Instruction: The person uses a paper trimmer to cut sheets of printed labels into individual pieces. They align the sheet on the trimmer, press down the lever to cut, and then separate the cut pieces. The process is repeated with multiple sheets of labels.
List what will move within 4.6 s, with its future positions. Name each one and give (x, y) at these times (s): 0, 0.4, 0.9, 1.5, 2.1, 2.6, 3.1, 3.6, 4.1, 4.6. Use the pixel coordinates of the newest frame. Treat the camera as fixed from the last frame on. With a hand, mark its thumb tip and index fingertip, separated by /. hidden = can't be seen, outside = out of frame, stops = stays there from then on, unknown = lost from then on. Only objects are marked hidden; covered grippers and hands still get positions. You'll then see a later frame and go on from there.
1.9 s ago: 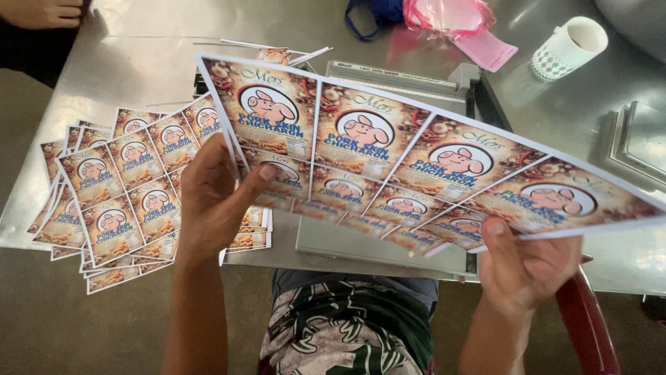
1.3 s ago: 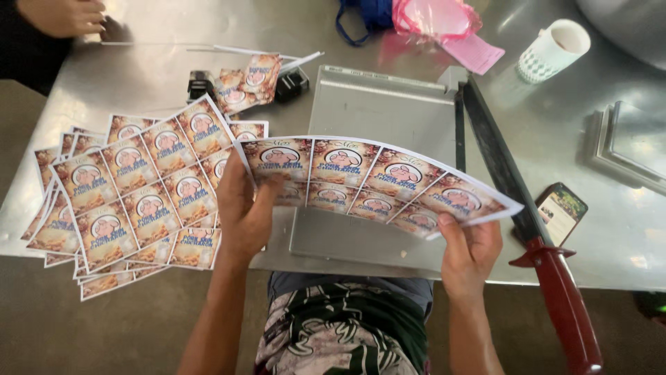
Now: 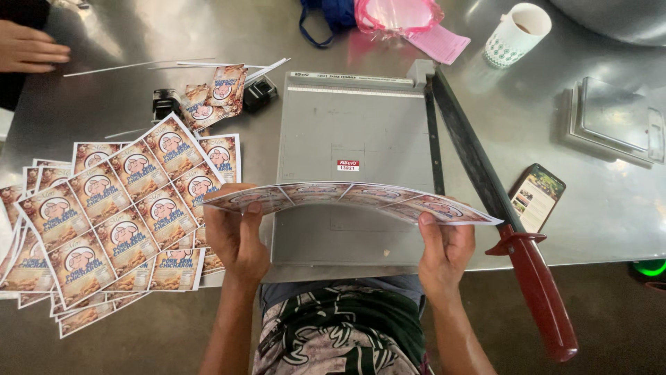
printed label sheets: (346, 198) (347, 195) (366, 192) (337, 218) (342, 238) (345, 240) (342, 242) (346, 237) (346, 244) (349, 246)
left hand: (254, 201)/(245, 196) (258, 204)/(250, 194) (265, 205)/(257, 199) (253, 237)/(239, 231) (241, 250)/(231, 245) (243, 251)/(232, 244) (243, 258)/(233, 247) (243, 256)/(233, 246) (244, 260)/(232, 249) (243, 265)/(233, 249)
right hand: (426, 217)/(435, 203) (430, 217)/(440, 200) (434, 211)/(447, 194) (434, 229)/(445, 224) (440, 243)/(447, 238) (444, 244)/(451, 238) (434, 245)/(447, 238) (500, 295)/(433, 242) (509, 309)/(432, 250) (503, 302)/(433, 248)

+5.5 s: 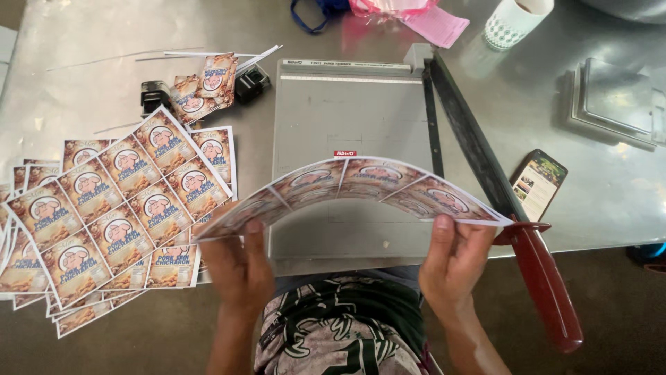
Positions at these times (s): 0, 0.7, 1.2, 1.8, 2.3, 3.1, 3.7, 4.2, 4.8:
printed label sheets: (343, 180) (329, 189) (367, 188) (373, 161) (366, 145) (362, 140) stops
left hand: (254, 224)/(242, 212) (240, 196)/(221, 185) (377, 209)/(369, 157) (419, 195)/(412, 143) (414, 175)/(409, 122) (420, 167)/(410, 116) (419, 168)/(411, 117) (417, 169)/(417, 111) (419, 169)/(416, 112)
right hand: (444, 221)/(461, 200) (428, 215)/(431, 212) (446, 199)/(441, 194) (455, 149)/(452, 158) (443, 131)/(441, 146) (438, 122)/(434, 132) (441, 151)/(438, 156) (441, 151)/(440, 147) (438, 150)/(437, 140)

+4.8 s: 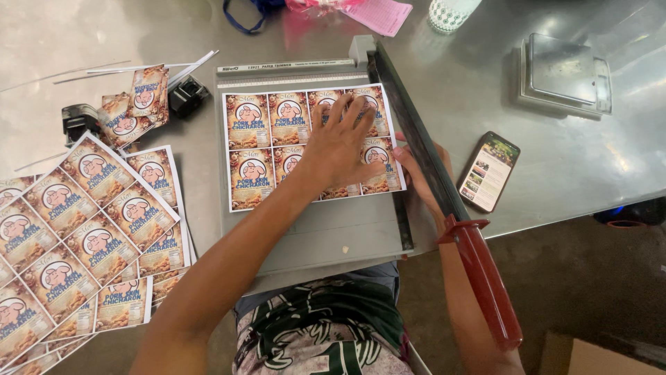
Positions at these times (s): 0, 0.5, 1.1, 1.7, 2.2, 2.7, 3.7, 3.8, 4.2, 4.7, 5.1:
printed label sheets: (313, 145) (313, 144) (312, 146) (313, 144) (310, 143) (308, 146) (305, 150) (305, 152) (307, 150) (309, 181) (307, 182)
red-handled trimmer blade lever: (450, 198) (450, 198) (450, 198) (439, 210) (427, 209) (411, 215) (431, 203) stops
left hand: (379, 171)/(369, 111) (379, 170)/(369, 111) (379, 170)/(369, 111) (382, 167)/(371, 107) (380, 166)/(369, 108) (378, 165)/(370, 107) (373, 175)/(364, 114) (375, 174)/(364, 114) (375, 174)/(365, 115) (377, 216)/(376, 154) (377, 223)/(377, 153)
right hand: (396, 149)/(396, 137) (396, 150)/(395, 135) (485, 175)/(460, 167) (471, 271)/(460, 215) (451, 275)/(446, 238) (426, 278)/(424, 249) (478, 303)/(457, 224) (476, 304)/(457, 226) (489, 219)/(466, 188) (415, 151)/(405, 152) (387, 138)/(388, 148)

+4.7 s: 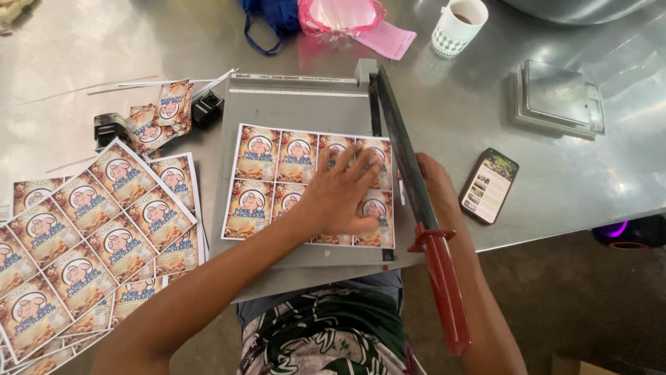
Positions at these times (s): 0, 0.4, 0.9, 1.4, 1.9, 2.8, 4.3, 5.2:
printed label sheets: (311, 186) (309, 188) (324, 190) (318, 181) (325, 188) (328, 167) (328, 159) (326, 156)
left hand: (374, 220)/(373, 163) (373, 227)/(374, 161) (335, 140)/(335, 132) (354, 196)/(324, 160) (348, 211)/(339, 168) (330, 204)/(352, 153) (334, 199)/(356, 142) (330, 198)/(355, 142)
right hand: (412, 162)/(402, 164) (385, 149)/(386, 158) (401, 156)/(400, 159) (407, 163)/(403, 172) (417, 213)/(412, 210) (388, 229)/(390, 245) (391, 217)/(389, 228) (390, 214)/(386, 222)

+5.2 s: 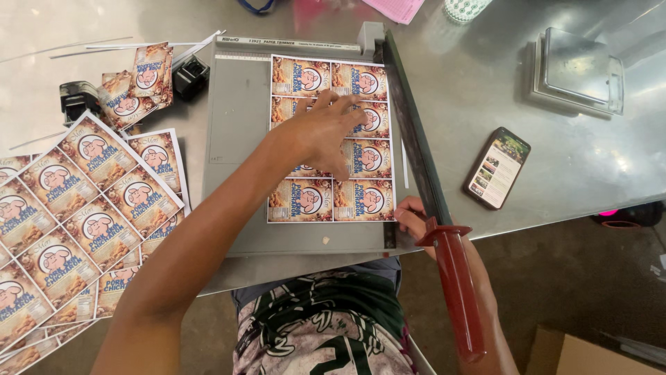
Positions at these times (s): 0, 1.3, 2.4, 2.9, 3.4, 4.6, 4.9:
right hand: (400, 204)/(394, 212) (495, 230)/(483, 189) (390, 81)/(385, 83) (383, 80)/(386, 84) (385, 80)/(387, 83) (512, 265)/(501, 200) (464, 292)/(464, 238)

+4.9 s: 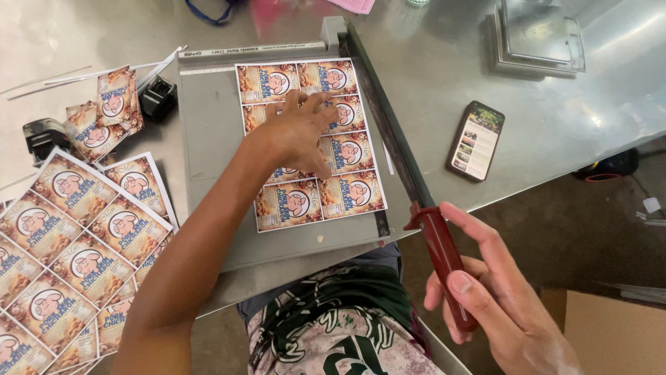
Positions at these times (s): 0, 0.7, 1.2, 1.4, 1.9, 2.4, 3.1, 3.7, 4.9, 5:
printed label sheets: (309, 140) (307, 139) (307, 138) (309, 138) (306, 139) (297, 152) (284, 163) (326, 147) (324, 134) (324, 132)
red-handled trimmer blade lever: (417, 191) (400, 203) (390, 205) (393, 206) (419, 191) (419, 185) stops
left hand: (318, 182)/(335, 118) (319, 182)/(336, 118) (318, 181)/(334, 117) (318, 182)/(335, 119) (320, 185)/(334, 120) (316, 187)/(317, 119) (332, 165)/(289, 137) (325, 173)/(304, 138) (324, 162)/(305, 121) (323, 162)/(305, 123)
right hand: (459, 273)/(453, 220) (425, 282)/(427, 269) (409, 280)/(407, 279) (411, 280)/(409, 277) (517, 326)/(501, 262) (396, 183)/(396, 175) (376, 159)/(379, 160) (405, 121)/(403, 125) (400, 112)/(396, 117) (398, 112)/(395, 118)

